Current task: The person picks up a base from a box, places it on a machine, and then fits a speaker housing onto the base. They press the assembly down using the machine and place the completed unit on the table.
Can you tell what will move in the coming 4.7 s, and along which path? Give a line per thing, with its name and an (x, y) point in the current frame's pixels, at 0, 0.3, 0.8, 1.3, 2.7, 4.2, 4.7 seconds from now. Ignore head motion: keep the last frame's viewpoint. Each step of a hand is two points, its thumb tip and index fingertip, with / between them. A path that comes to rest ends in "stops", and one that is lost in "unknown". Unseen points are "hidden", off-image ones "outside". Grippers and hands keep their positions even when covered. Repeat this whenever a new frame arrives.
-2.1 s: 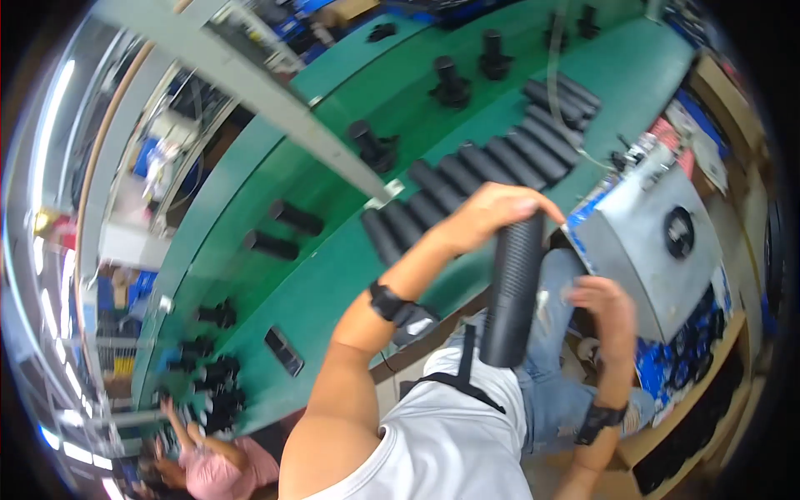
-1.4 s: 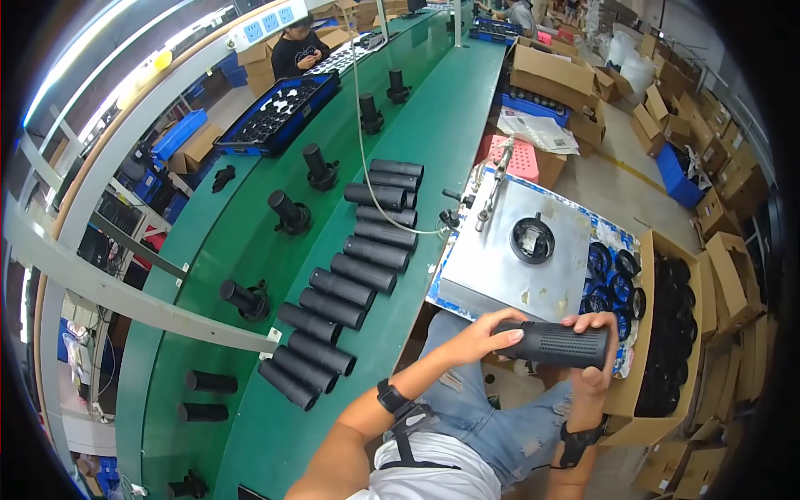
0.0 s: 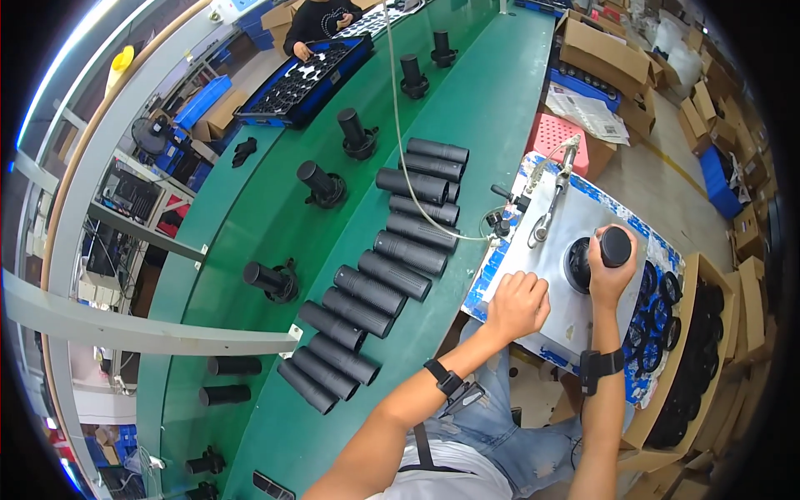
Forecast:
black cylindrical speaker housing: (604, 254) (605, 246) (602, 251) (600, 249) (603, 252) (271, 319) (265, 286)
black round speaker base: (582, 266) (582, 266) (582, 266) (582, 266) (582, 266) hidden (290, 292)
left hand: (545, 296)/(542, 295) (539, 295)/(536, 294) (543, 300)/(540, 297) (544, 298)/(539, 299) (539, 298)/(538, 296) (370, 279)/(337, 257) (282, 263)/(252, 268)
right hand: (598, 239)/(611, 229) (601, 248)/(605, 224) (595, 251)/(604, 236) (591, 250)/(597, 238) (618, 242)/(607, 231) (563, 326)/(574, 284) (617, 345)/(619, 337)

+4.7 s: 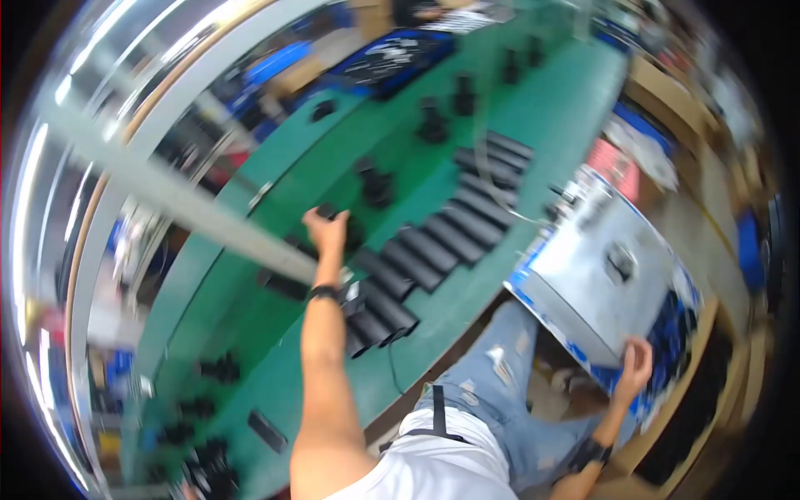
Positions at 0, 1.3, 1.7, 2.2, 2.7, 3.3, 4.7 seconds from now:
black cylindrical speaker housing: (331, 219) (409, 203) stops
black round speaker base: (349, 235) (423, 219) stops
black round speaker base: hidden (614, 382) (591, 368) (615, 322) (621, 260) (619, 264) (615, 258)
left hand: (342, 212)/(312, 210) (559, 419)/(602, 401) (579, 351)/(577, 357) (604, 322)/(615, 295) (607, 253)/(619, 234) (610, 251)/(617, 238) (601, 283)/(605, 265)
right hand: (632, 347)/(634, 340) (612, 386)/(618, 364) (583, 375)/(594, 362) (605, 327)/(615, 318) (618, 265)/(630, 249) unknown

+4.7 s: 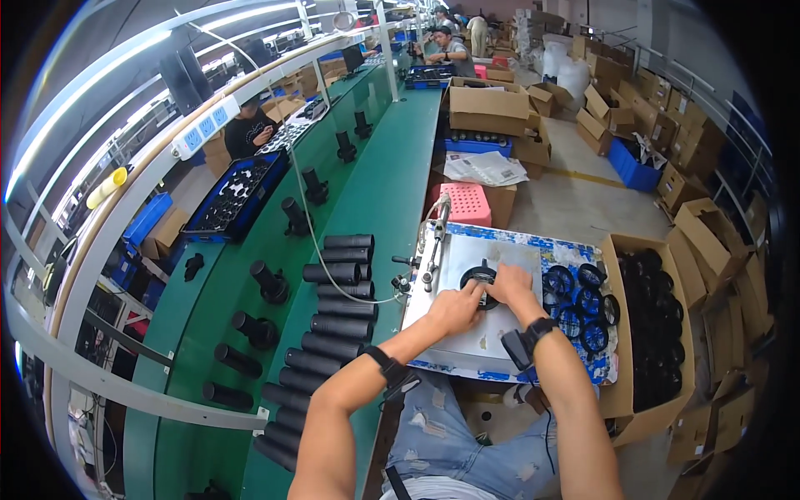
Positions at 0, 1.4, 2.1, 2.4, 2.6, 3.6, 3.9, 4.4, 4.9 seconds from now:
black cylindrical speaker housing: (238, 360) (238, 360) (379, 366) (466, 332) (485, 346) (478, 262) (483, 266) (490, 269) (495, 270)
left hand: (480, 312)/(477, 295) (269, 296)/(253, 288) (385, 328)/(401, 295) (463, 358)/(470, 337) (469, 341)/(492, 342) (456, 315)/(456, 314) (457, 317)/(456, 317) (408, 252)/(406, 248) (409, 262)/(401, 255)
right hand: (488, 289)/(501, 279) (528, 269)/(531, 286) (439, 323)/(409, 333) (519, 312)/(495, 292) (560, 340)/(542, 295) (480, 270)/(483, 250) (483, 264)/(492, 253) (480, 270)/(485, 264) (482, 275)/(486, 262)

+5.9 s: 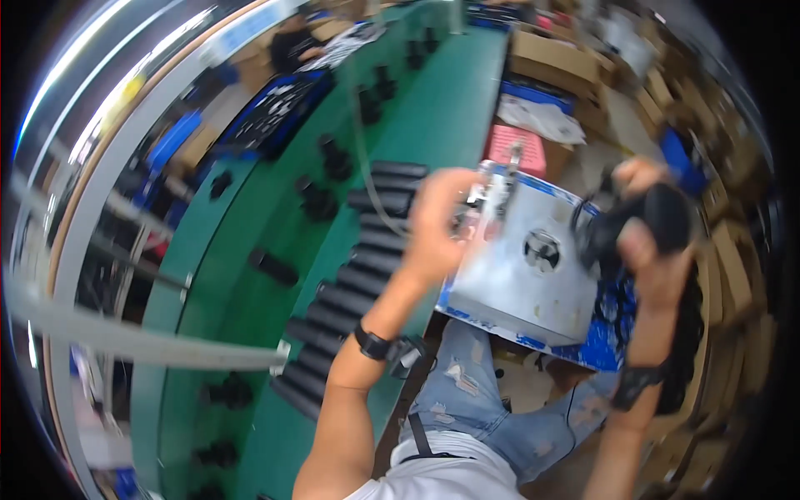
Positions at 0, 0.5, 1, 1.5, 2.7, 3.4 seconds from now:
black cylindrical speaker housing: (640, 225) (217, 288) (276, 301) stops
black round speaker base: (596, 240) (250, 288) (287, 305) stops
black round speaker base: hidden hidden (614, 311) (615, 344) (559, 382) (552, 249)
left hand: (488, 232)/(483, 190) (240, 263)/(222, 269) (241, 270)/(213, 267) (523, 368)/(531, 335) (555, 364)/(552, 355) (540, 250)/(545, 226)
right hand: (628, 244)/(638, 192) (606, 330)/(608, 318) (592, 326)/(605, 313) (601, 376)/(607, 369) (561, 387)/(571, 372) (550, 260)/(563, 248)

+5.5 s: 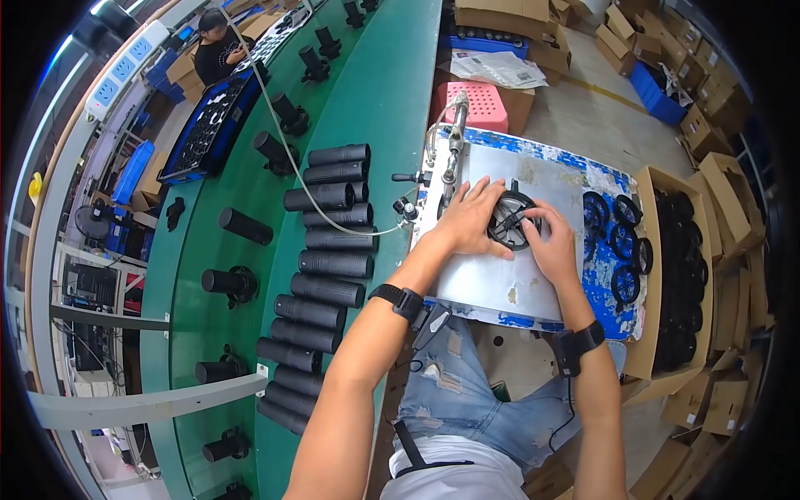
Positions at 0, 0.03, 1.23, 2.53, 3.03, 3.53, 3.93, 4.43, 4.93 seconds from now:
black cylindrical speaker housing: (246, 226) (246, 226) (246, 226) (246, 226) (246, 226) (246, 226) (221, 196) (520, 334) (584, 316)
left hand: (509, 261)/(502, 187) (509, 261)/(502, 187) (496, 250)/(501, 197) (520, 254)/(510, 233) (514, 265)/(510, 244) (279, 196)/(265, 174) (248, 193)/(233, 178) (510, 258)/(532, 218) (509, 293)/(553, 334)
right hand: (520, 235)/(531, 205) (521, 231)/(530, 205) (502, 244)/(533, 195) (530, 215)/(537, 195) (544, 205)/(561, 207) (552, 222)/(558, 231) (544, 214)/(549, 223) (546, 323)/(501, 276) (634, 348)/(625, 269)

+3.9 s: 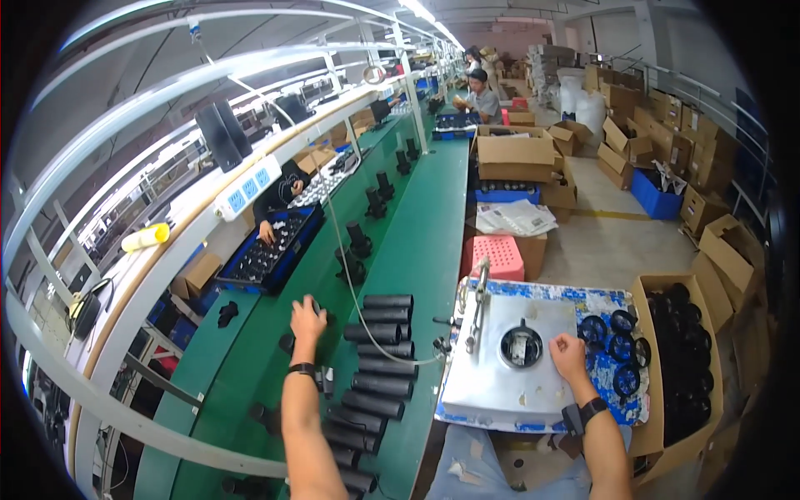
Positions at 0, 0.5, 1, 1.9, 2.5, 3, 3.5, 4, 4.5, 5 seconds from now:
black cylindrical speaker housing: (314, 309) (526, 403) (576, 398) (529, 322) (536, 328) (539, 330) (536, 333) (536, 328) (528, 333) (568, 348)
black round speaker base: (521, 346) (521, 346) (521, 346) (521, 346) (521, 346) (521, 346) (521, 346) (521, 346) (521, 346) (517, 368)
black valve lever: (441, 320) (441, 320) (441, 320) (441, 320) (441, 320) (441, 320) (441, 320) (441, 320) (450, 323) (420, 341)
left hand: (321, 313)/(311, 298) (517, 357)/(531, 335) (522, 392)/(556, 417) (490, 379)/(487, 370) (490, 381)/(488, 370) (489, 380)/(488, 370) (491, 382)/(489, 370) (447, 295)/(446, 288) (453, 314)/(441, 323) (491, 410)/(466, 375)
right hand: (553, 341)/(557, 348) (542, 394)/(515, 376) (610, 402)/(600, 357) (521, 321)/(527, 307) (528, 328)/(534, 310) (520, 331)/(526, 319) (528, 337)/(530, 319) (529, 331)/(531, 315) (521, 334)/(525, 319) (547, 385)/(549, 334)

